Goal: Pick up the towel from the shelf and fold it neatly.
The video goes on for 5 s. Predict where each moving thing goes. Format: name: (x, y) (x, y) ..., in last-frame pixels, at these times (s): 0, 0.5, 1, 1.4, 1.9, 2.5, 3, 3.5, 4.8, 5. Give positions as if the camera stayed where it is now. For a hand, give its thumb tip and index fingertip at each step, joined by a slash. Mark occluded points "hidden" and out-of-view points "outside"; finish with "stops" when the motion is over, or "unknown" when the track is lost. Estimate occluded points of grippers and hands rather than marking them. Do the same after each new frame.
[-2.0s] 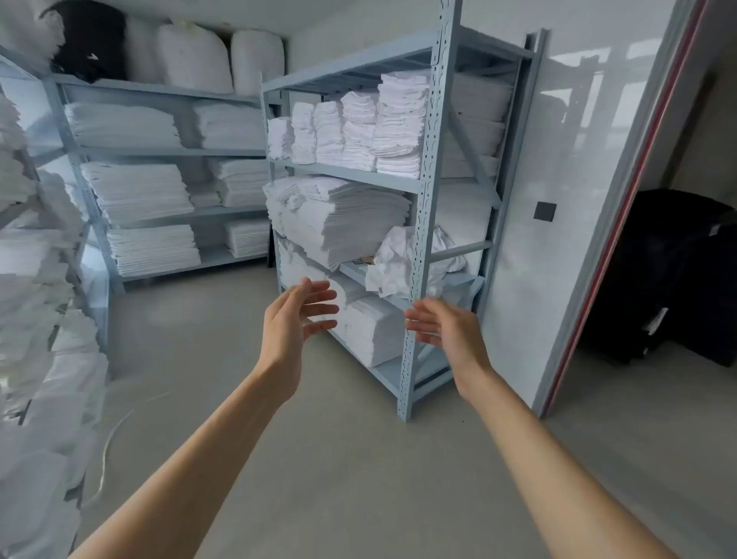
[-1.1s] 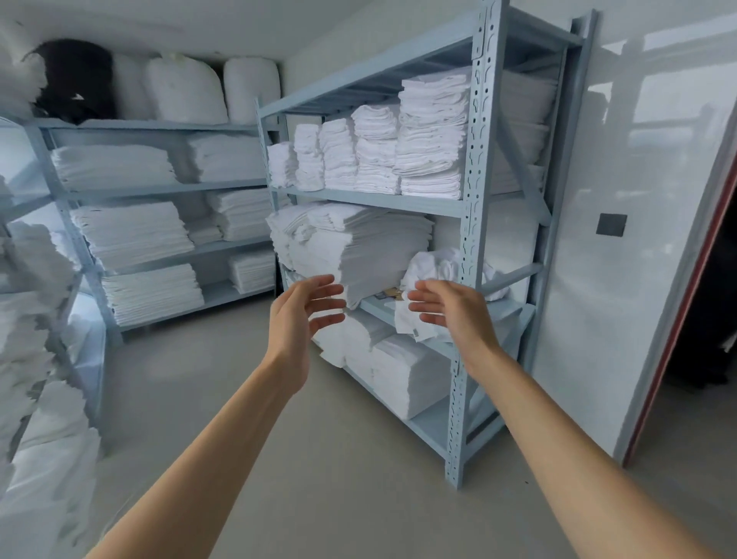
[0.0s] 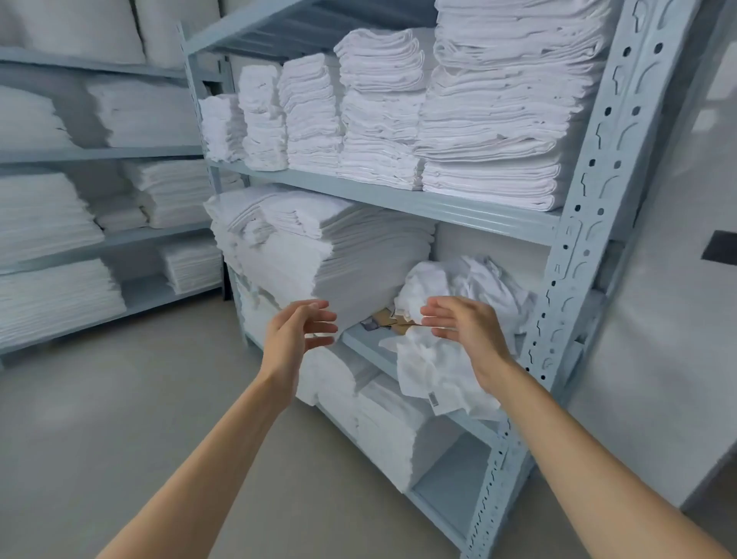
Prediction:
white towel: (443, 371) (443, 371) (443, 371) (443, 371) (444, 353) (442, 324) (455, 297) (427, 352) (318, 372) (328, 373)
left hand: (313, 311)/(328, 307) (361, 290)/(370, 293) (396, 309)/(403, 313) (432, 326)/(434, 326) (425, 329)/(420, 327) (449, 255)/(460, 259) unknown
right hand: (435, 302)/(425, 307) (445, 296)/(439, 299) (451, 328)/(446, 330) (456, 336)/(452, 339) (440, 345)/(438, 347) (466, 302)/(466, 308) (474, 240)/(480, 247) (480, 301)/(452, 316) (371, 305)/(353, 313) (396, 338)/(380, 339)

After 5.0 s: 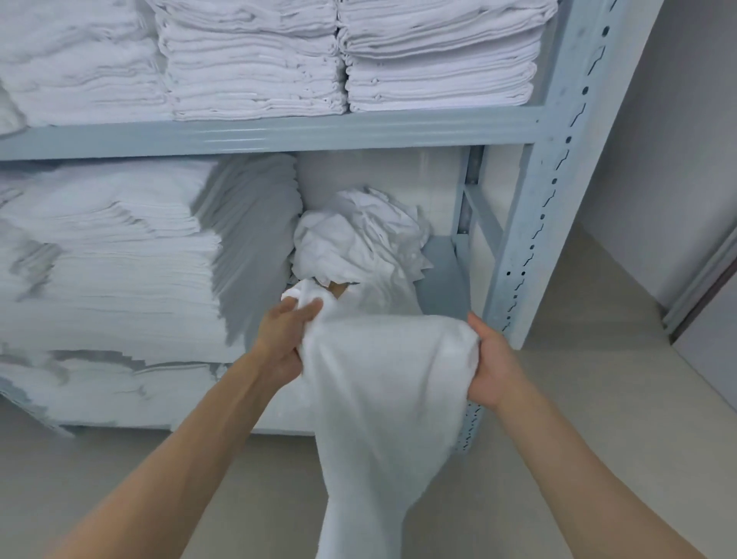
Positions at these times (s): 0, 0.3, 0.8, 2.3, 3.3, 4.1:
white towel: (383, 403) (407, 401) (426, 376) (485, 410) (494, 411) (454, 390)
left hand: (325, 304)/(322, 301) (362, 328)/(368, 326) (316, 302)/(306, 310) (485, 332)/(482, 305) (387, 324)/(416, 309) (370, 330)/(378, 311)
right hand: (463, 312)/(430, 324) (477, 330)/(456, 332) (579, 316)/(575, 331) (540, 334)/(545, 345) (650, 375)/(639, 351) (600, 350)/(596, 341)

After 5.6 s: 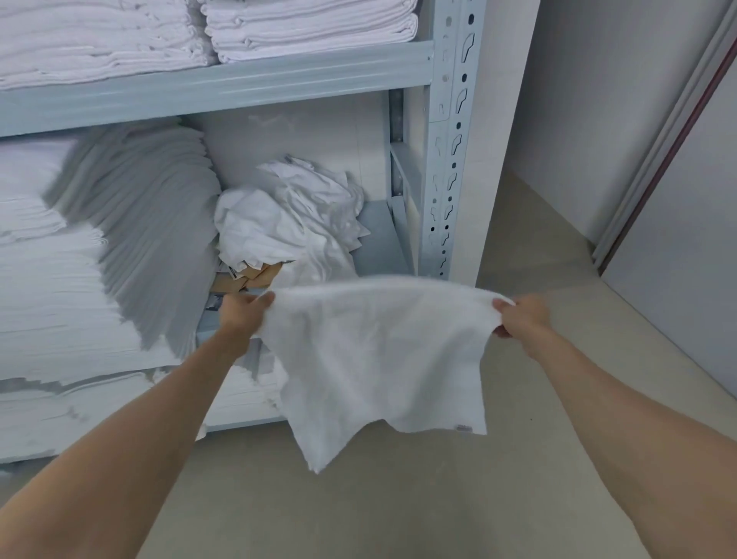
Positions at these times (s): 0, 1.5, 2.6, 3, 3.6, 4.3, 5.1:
white towel: (378, 355) (376, 338) (394, 373) (384, 389) (399, 421) (383, 341) (371, 381)
left hand: (271, 298)/(267, 312) (286, 277)/(271, 285) (374, 299)/(364, 299) (377, 297)/(375, 298) (358, 341)/(382, 327) (333, 302)/(346, 294) (347, 356)/(333, 334)
right hand: (495, 302)/(496, 314) (456, 276)/(487, 279) (364, 302)/(381, 312) (380, 311)/(377, 318) (380, 346)/(395, 334) (429, 304)/(426, 276) (320, 262)/(346, 275)

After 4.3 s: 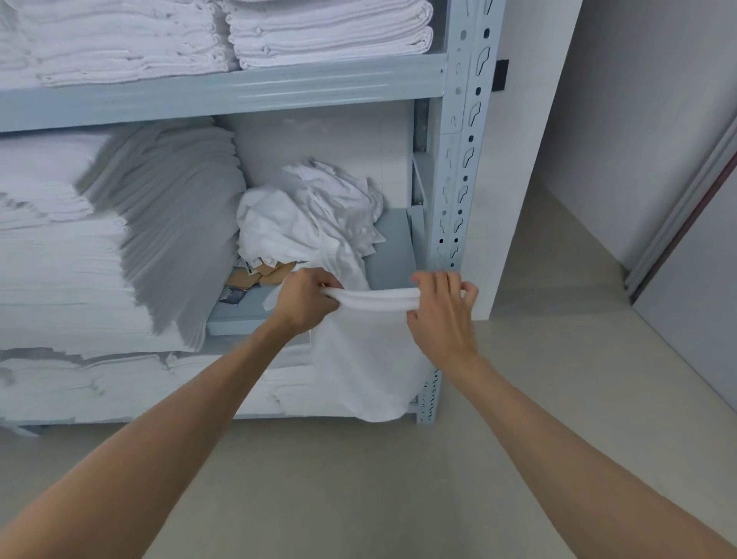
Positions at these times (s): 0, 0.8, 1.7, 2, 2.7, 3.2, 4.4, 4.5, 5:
white towel: (371, 348) (350, 387) (295, 421) (279, 395) (283, 406) (293, 380) (304, 349) (307, 358) (293, 396)
left hand: (325, 304)/(339, 297) (332, 359)/(322, 335) (271, 331)/(272, 340) (226, 307)/(253, 319) (233, 345)/(232, 340) (252, 369)/(244, 358) (224, 329)/(267, 334) (247, 349)/(272, 346) (245, 359)/(259, 359)
right hand: (422, 315)/(420, 287) (308, 264)/(333, 279) (354, 340)/(352, 360) (346, 330)/(331, 348) (326, 329)/(343, 325) (350, 356)/(345, 347) (341, 337)/(334, 342) (347, 335)/(339, 335) (341, 365)/(341, 353)

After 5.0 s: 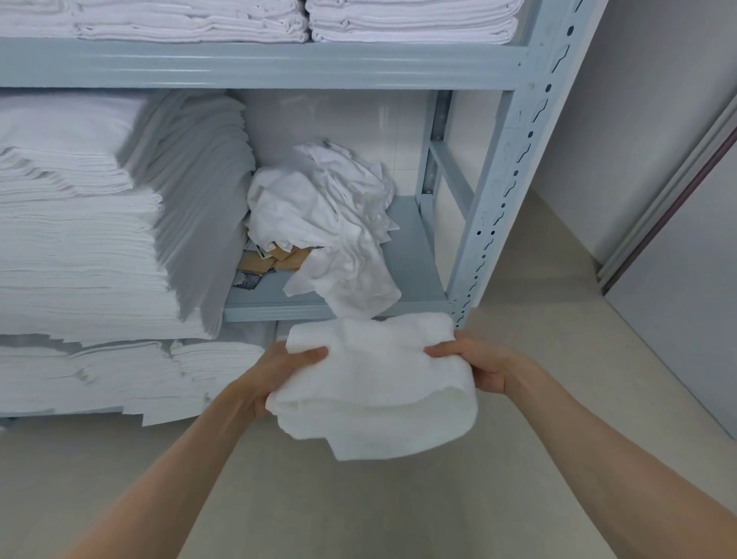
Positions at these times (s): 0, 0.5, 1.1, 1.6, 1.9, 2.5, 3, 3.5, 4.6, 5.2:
white towel: (374, 386) (372, 333) (358, 345) (349, 362) (361, 359) (402, 294) (401, 269) (397, 275) (400, 281) (397, 275)
white towel: (343, 265) (343, 265) (343, 265) (343, 265) (343, 265) (343, 265) (343, 265) (343, 265) (326, 260) (323, 237)
left hand: (331, 350)/(330, 349) (297, 301)/(305, 292) (270, 310)/(303, 319) (297, 364)/(305, 350) (310, 352)/(322, 345) (368, 282)/(364, 283) (374, 256)/(367, 259) (375, 267)/(366, 268) (319, 274)/(323, 267) (315, 219)/(311, 224)
right hand: (424, 355)/(414, 344) (442, 292)/(436, 275) (423, 318)/(405, 329) (402, 372)/(394, 362) (415, 357)/(407, 353) (451, 285)/(443, 293) (439, 261)/(440, 263) (425, 280)/(443, 266) (413, 279)/(404, 266) (377, 285)/(385, 261)

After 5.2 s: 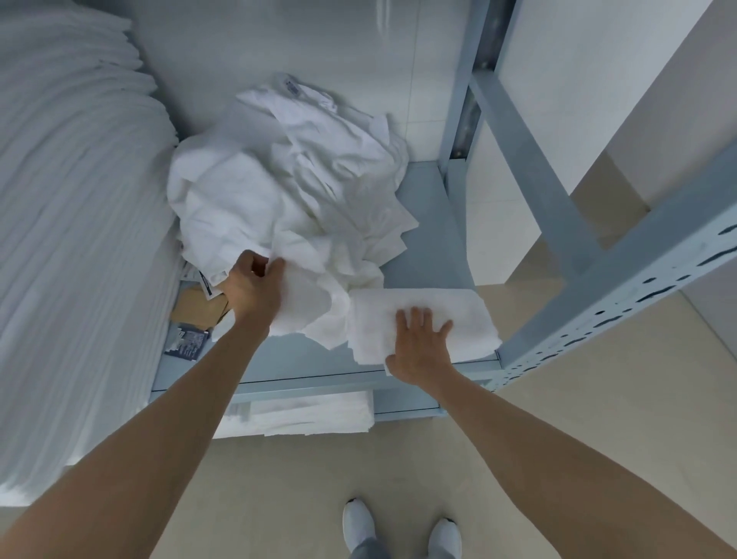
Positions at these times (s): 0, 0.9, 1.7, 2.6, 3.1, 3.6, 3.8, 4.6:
white towel: (294, 288) (189, 242) (177, 422) outside outside outside outside outside
left hand: (275, 260)/(270, 270) (108, 246)/(115, 232) (86, 384)/(127, 350) outside outside outside outside outside
right hand: (390, 355)/(401, 309) (245, 281)/(238, 268) (143, 331)/(104, 339) outside outside outside unknown

